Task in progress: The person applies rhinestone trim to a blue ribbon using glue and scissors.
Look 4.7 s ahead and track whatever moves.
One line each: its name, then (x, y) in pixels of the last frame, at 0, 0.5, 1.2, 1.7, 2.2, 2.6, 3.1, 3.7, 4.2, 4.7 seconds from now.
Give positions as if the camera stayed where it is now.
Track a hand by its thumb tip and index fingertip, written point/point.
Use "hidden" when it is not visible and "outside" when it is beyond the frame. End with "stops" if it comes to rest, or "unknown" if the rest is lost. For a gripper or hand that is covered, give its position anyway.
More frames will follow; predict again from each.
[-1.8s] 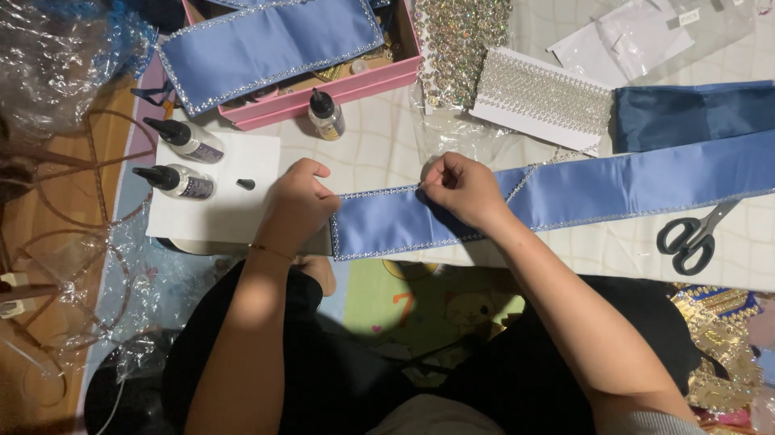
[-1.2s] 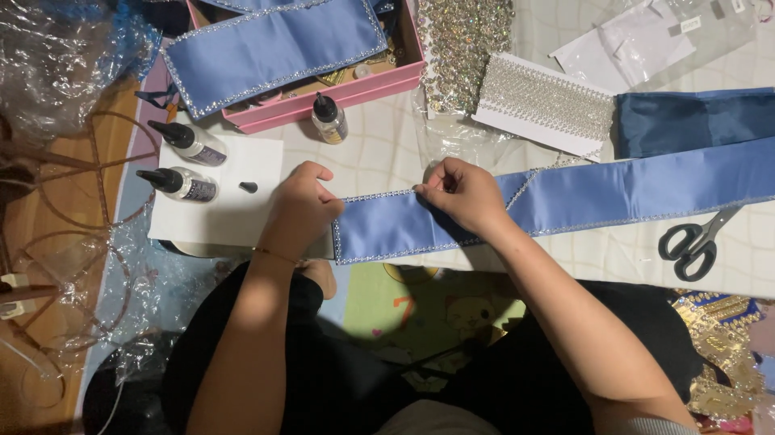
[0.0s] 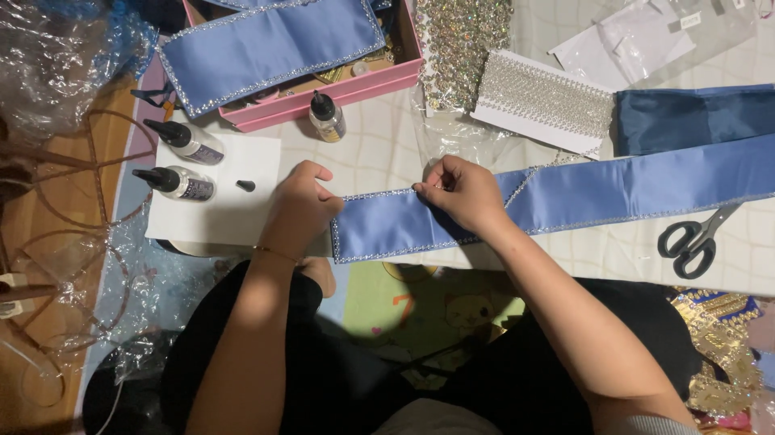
long blue satin ribbon: (551, 198) (551, 198) (551, 202) (552, 203) (548, 200) (542, 200) stops
left hand: (337, 204)/(327, 182) (329, 200)/(329, 184) (394, 252)/(365, 208) (391, 260)/(363, 213) (342, 255)/(339, 182) (334, 260)/(336, 192) (333, 255)/(343, 195) (331, 255)/(339, 199) (329, 251)/(336, 194) (303, 230)/(334, 194)
right hand: (422, 193)/(431, 188) (420, 193)/(429, 187) (421, 197)/(429, 191) (432, 194)/(436, 189) (387, 205)/(382, 189) (373, 217)/(362, 195) stops

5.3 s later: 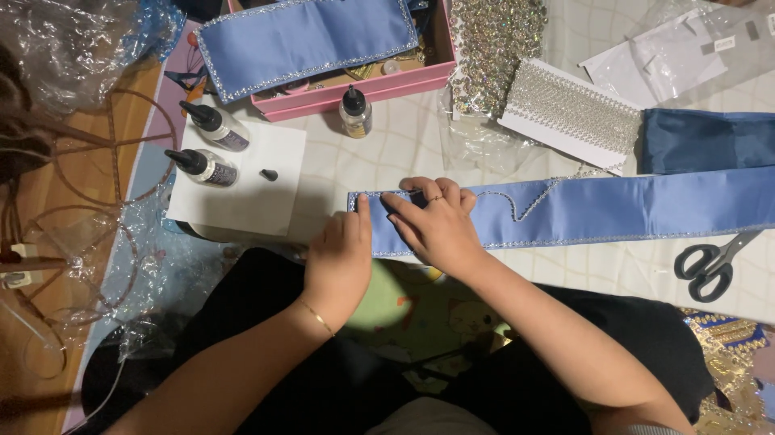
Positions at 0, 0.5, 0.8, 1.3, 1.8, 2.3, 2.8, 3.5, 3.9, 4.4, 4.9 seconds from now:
left hand: (353, 229)/(362, 197) (357, 230)/(361, 194) (358, 231)/(359, 195) (354, 232)/(359, 194) (357, 228)/(361, 193) (389, 230)/(397, 194) (390, 229)/(398, 193) (383, 235)/(399, 197) (382, 238)/(402, 198) (382, 240)/(400, 199) (384, 241)/(401, 209)
right hand: (391, 217)/(382, 196) (392, 218)/(381, 197) (391, 219)/(381, 198) (403, 207)/(396, 184) (438, 201)/(442, 185) (446, 199)/(449, 197) (450, 191)/(454, 190) (444, 192)/(451, 192) (445, 189)/(451, 191) (431, 194)/(449, 191) (427, 193)/(451, 191)

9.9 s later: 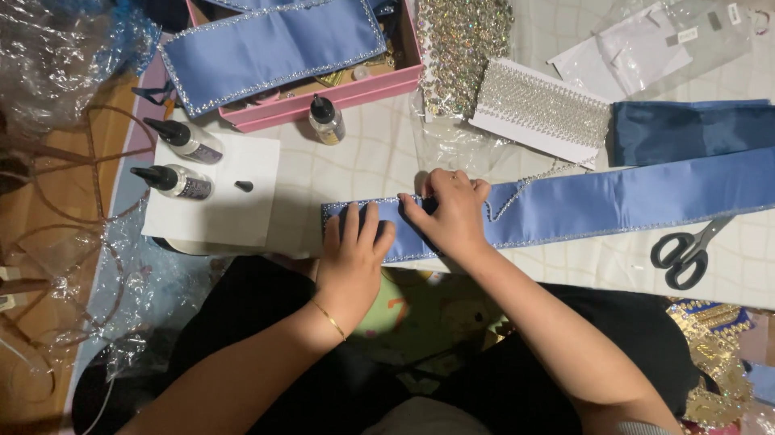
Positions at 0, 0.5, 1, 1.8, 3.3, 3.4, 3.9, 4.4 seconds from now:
left hand: (373, 244)/(386, 222) (374, 245)/(387, 223) (375, 246)/(389, 224) (375, 245)/(392, 224) (309, 225)/(316, 204) (312, 224)/(317, 210) (316, 204)/(307, 220) (319, 209)/(311, 213)
right hand: (400, 198)/(427, 197) (401, 198)/(427, 197) (400, 197)/(426, 196) (412, 191)/(427, 189) (399, 218)/(395, 209) (392, 221)/(384, 209) (381, 231)/(375, 219) (382, 230)/(374, 217)

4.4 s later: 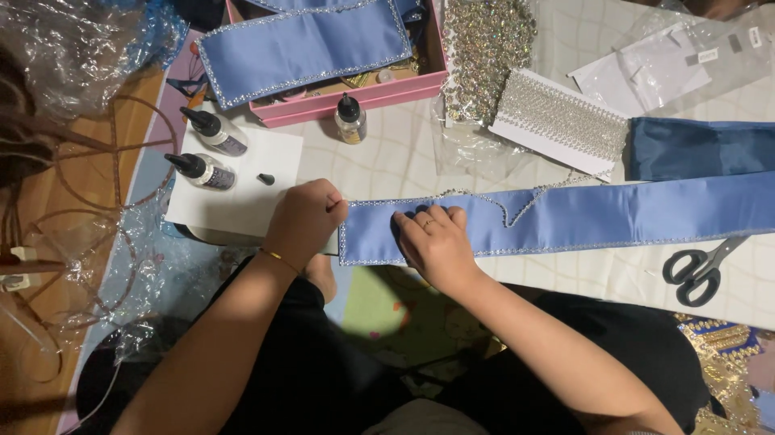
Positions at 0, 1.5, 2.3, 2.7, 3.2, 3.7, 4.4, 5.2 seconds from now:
left hand: (339, 204)/(332, 208) (431, 249)/(406, 205) (432, 250)/(405, 205) (432, 250)/(402, 205) (433, 250)/(403, 206) (432, 251)/(402, 208) (429, 254)/(407, 209) (413, 255)/(389, 204)
right hand: (401, 227)/(394, 214) (437, 205)/(430, 194) (441, 202)/(431, 197) (439, 201)/(432, 196) (434, 202)/(432, 196) (436, 203)/(434, 197) (437, 202)/(438, 202) (432, 210)/(436, 208)

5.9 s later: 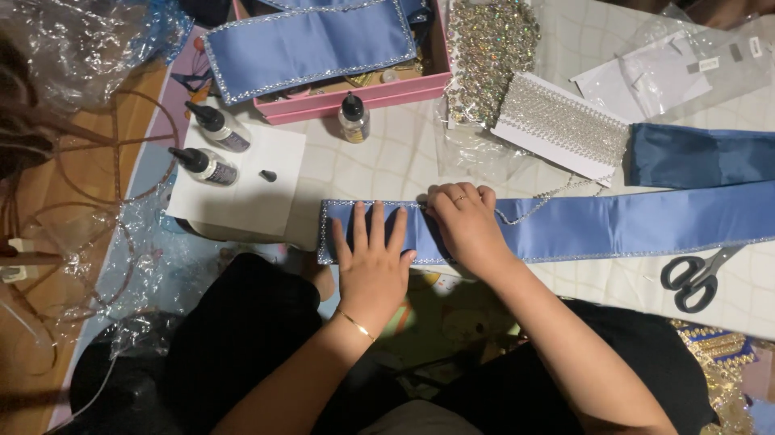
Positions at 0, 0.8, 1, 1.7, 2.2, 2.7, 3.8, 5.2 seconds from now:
left hand: (414, 252)/(403, 210) (411, 252)/(413, 210) (410, 253)/(414, 209) (411, 252)/(415, 211) (411, 252)/(416, 212) (409, 253)/(416, 212) (411, 255)/(408, 227) (413, 255)/(395, 227)
right hand: (427, 209)/(431, 206) (427, 207)/(429, 207) (428, 207)/(429, 209) (428, 208)/(430, 207) (430, 205)/(430, 207) (432, 206)/(433, 205) (416, 218)/(405, 204) (422, 217)/(411, 195)

